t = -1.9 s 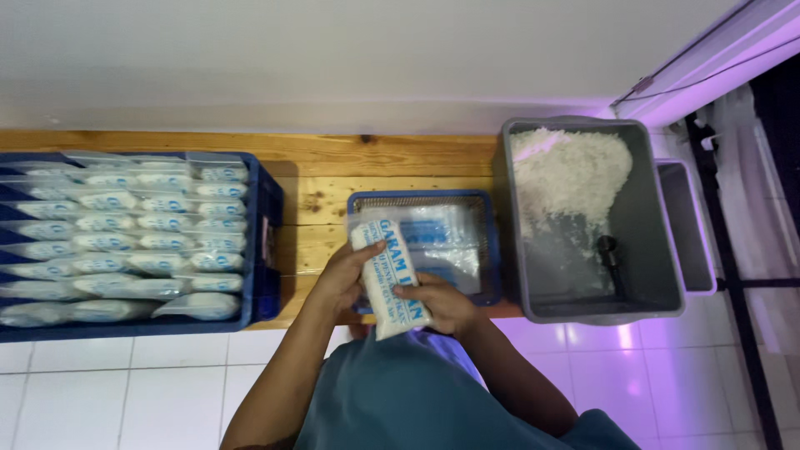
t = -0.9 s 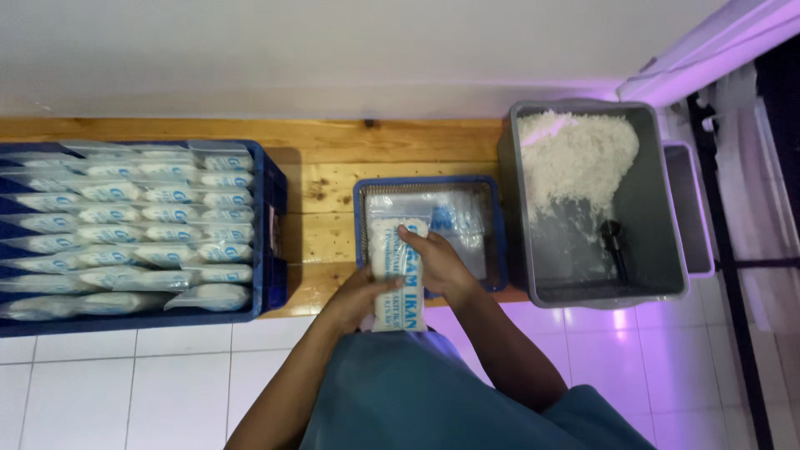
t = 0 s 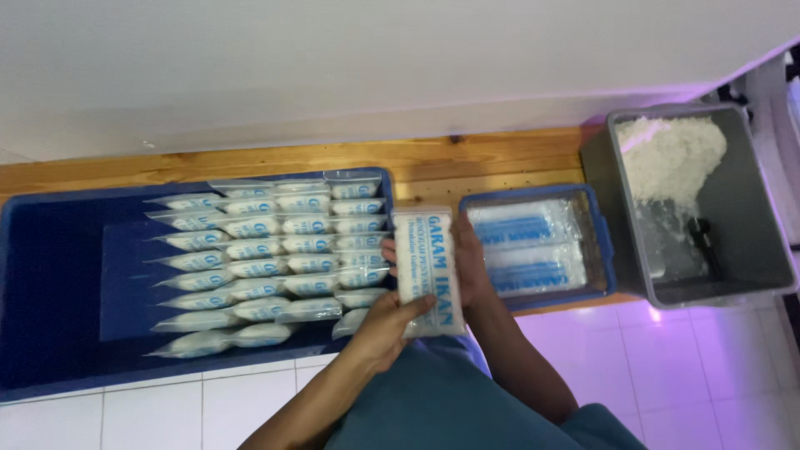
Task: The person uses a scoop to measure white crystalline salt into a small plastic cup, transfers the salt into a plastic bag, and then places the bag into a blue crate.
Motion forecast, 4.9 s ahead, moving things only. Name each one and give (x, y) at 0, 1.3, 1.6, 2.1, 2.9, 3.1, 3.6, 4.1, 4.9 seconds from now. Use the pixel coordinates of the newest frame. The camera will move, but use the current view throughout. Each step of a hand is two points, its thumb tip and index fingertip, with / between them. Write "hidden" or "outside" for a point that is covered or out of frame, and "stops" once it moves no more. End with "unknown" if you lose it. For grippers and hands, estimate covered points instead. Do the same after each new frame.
sealed salt bag with blue lettering: (426, 271) (301, 285) (208, 279) (122, 218) (166, 212) (165, 212) (169, 213) (165, 211) (124, 210)
left hand: (435, 306)/(442, 294) (307, 344)/(317, 324) (213, 341)/(228, 321) (164, 265)/(164, 245) (198, 232)/(185, 222) (202, 233)/(187, 228) (201, 232)/(188, 223) (202, 236)/(188, 226) (154, 270)/(157, 263)
right hand: (464, 219)/(392, 240) (317, 264)/(313, 256) (232, 237)/(228, 240) (91, 203)/(115, 206) (155, 208)/(160, 191) (155, 209)/(158, 196) (154, 204)/(156, 198) (153, 195)/(154, 182) (195, 226)/(185, 232)

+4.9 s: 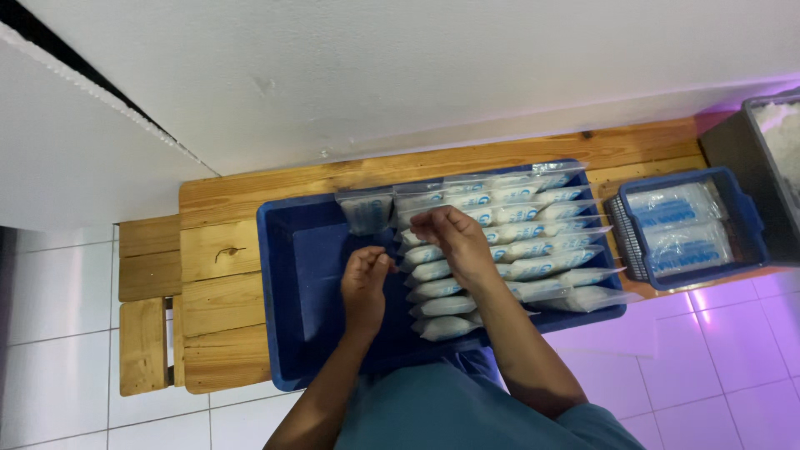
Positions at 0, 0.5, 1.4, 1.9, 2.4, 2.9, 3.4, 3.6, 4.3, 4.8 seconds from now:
open clear plastic bag: (685, 250) (685, 250) (685, 250) (685, 250) (685, 250) (638, 255) (723, 247) (737, 246) (778, 249) outside
left hand: (385, 264)/(383, 258) (377, 261)/(380, 229) (599, 300)/(581, 262) (629, 297)/(622, 276) (671, 293)/(666, 284) (686, 267)/(678, 263) (734, 286)/(715, 231) (731, 284)/(724, 227) (741, 282)/(750, 231) (784, 269)/(791, 231)
right hand: (438, 219)/(426, 226) (394, 296)/(382, 247) (616, 229)/(595, 208) (626, 260)/(616, 256) (654, 244)/(650, 242) (654, 256)/(674, 228) (699, 248)/(702, 223) (715, 252)/(719, 229) (766, 268)/(759, 237) (797, 227)/(791, 229)

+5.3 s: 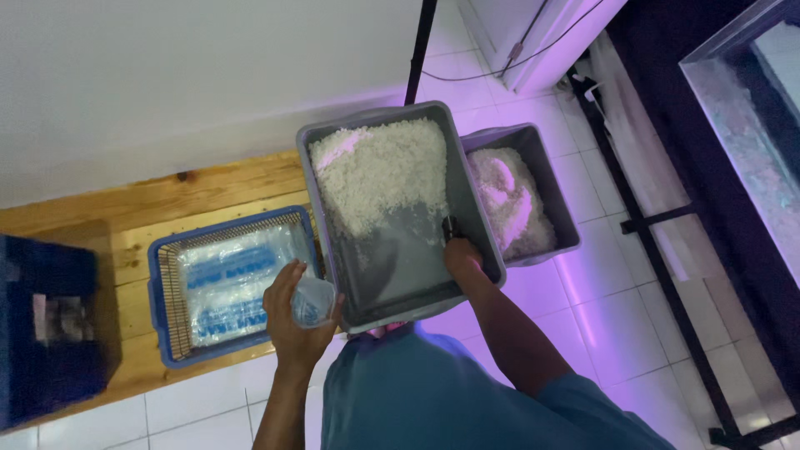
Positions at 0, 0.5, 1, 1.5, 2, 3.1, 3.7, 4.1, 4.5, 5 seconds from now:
open clear plastic bag: (314, 301) (296, 288) (328, 288) (338, 279) (373, 246) (359, 243) (363, 240) (360, 243) (364, 243) (365, 246)
small black scoop: (450, 229) (424, 254) (385, 266) (369, 223) (411, 208) (385, 223) (398, 202) (373, 225) (414, 210) (434, 196)
left hand: (344, 299)/(301, 274) (342, 294)/(278, 266) (359, 299)/(313, 271) (374, 284)/(333, 262) (397, 265)/(367, 233) (384, 254)/(355, 230) (385, 256)/(362, 229) (383, 258)/(360, 229) (392, 272)/(359, 229) (383, 271)/(363, 235)
right hand: (453, 255)/(455, 261) (443, 270)/(444, 261) (407, 293)/(411, 296) (392, 241)/(391, 236) (443, 217)/(440, 201) (393, 238)/(400, 236) (426, 213)/(426, 204) (394, 229)/(396, 221) (441, 234)/(446, 223) (436, 221)/(448, 213)

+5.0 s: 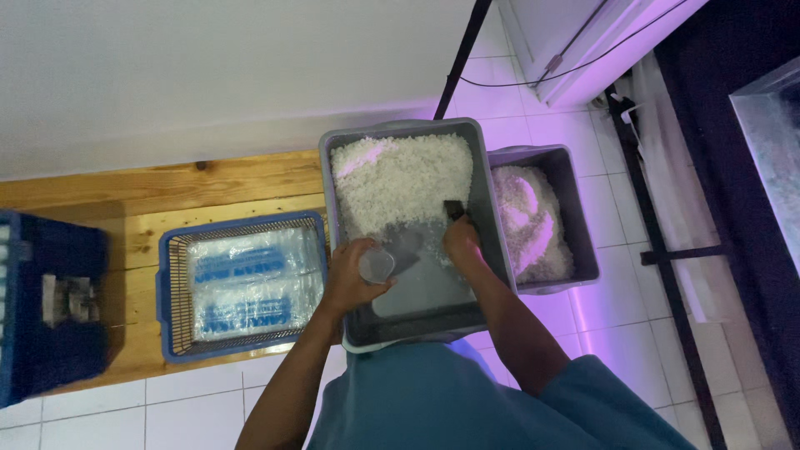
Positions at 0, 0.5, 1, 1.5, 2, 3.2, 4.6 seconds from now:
small black scoop: (455, 211) (443, 232) (389, 256) (455, 255) (457, 217) (421, 237) (393, 257)
right hand: (453, 237)/(467, 230) (466, 262)/(470, 253) (413, 266)/(414, 252) (466, 281)/(478, 274) (453, 238)/(462, 237) (449, 262)/(451, 246) (418, 266)/(416, 258)

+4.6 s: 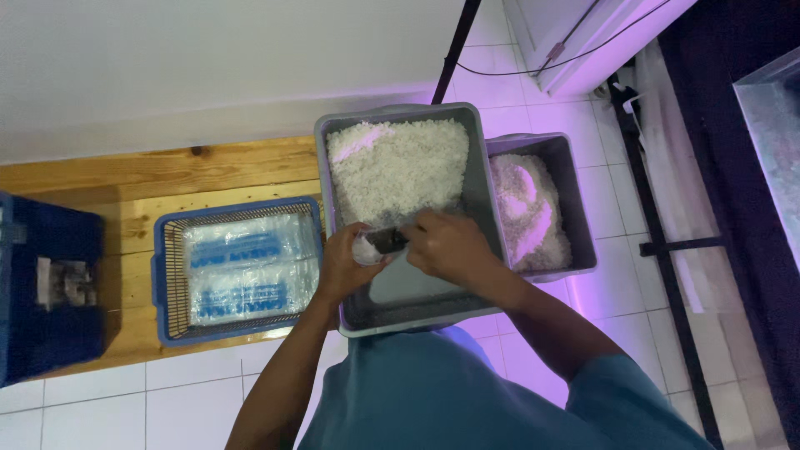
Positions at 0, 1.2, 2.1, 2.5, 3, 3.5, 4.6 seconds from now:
small black scoop: (388, 240) (447, 202) (400, 222) (434, 218) (428, 203) (392, 235) (411, 201)
right hand: (413, 249)/(410, 240) (461, 231)/(469, 224) (434, 238)/(435, 227) (441, 231)/(450, 235) (447, 226)/(451, 221) (414, 241)/(419, 235) (423, 219)/(427, 217)

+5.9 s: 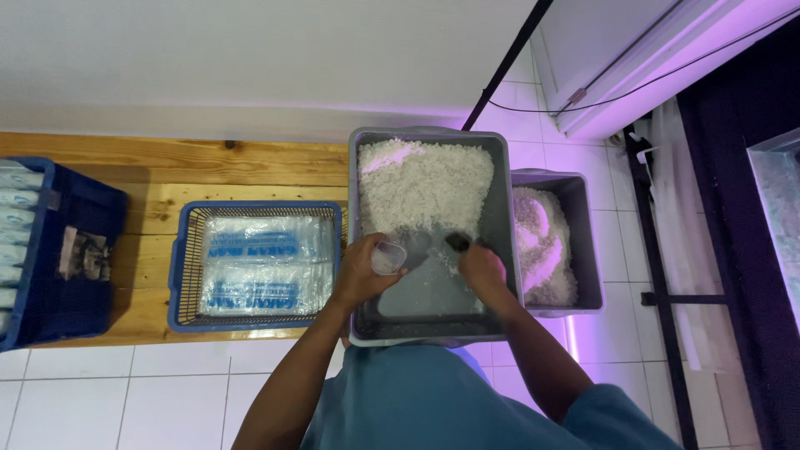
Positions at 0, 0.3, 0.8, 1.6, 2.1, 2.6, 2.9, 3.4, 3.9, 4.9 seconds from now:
small black scoop: (459, 243) (444, 210) (461, 224) (447, 240) (424, 213) (444, 231) (405, 252) (431, 259) (403, 219) (412, 249)
right hand: (471, 265)/(475, 271) (450, 227)/(454, 228) (484, 243)/(486, 236) (462, 263)/(471, 262) (432, 234)/(437, 235) (470, 246)/(474, 238) (427, 262)/(433, 257) (446, 275)/(454, 274) (420, 228)/(411, 242) (432, 261)/(442, 259)

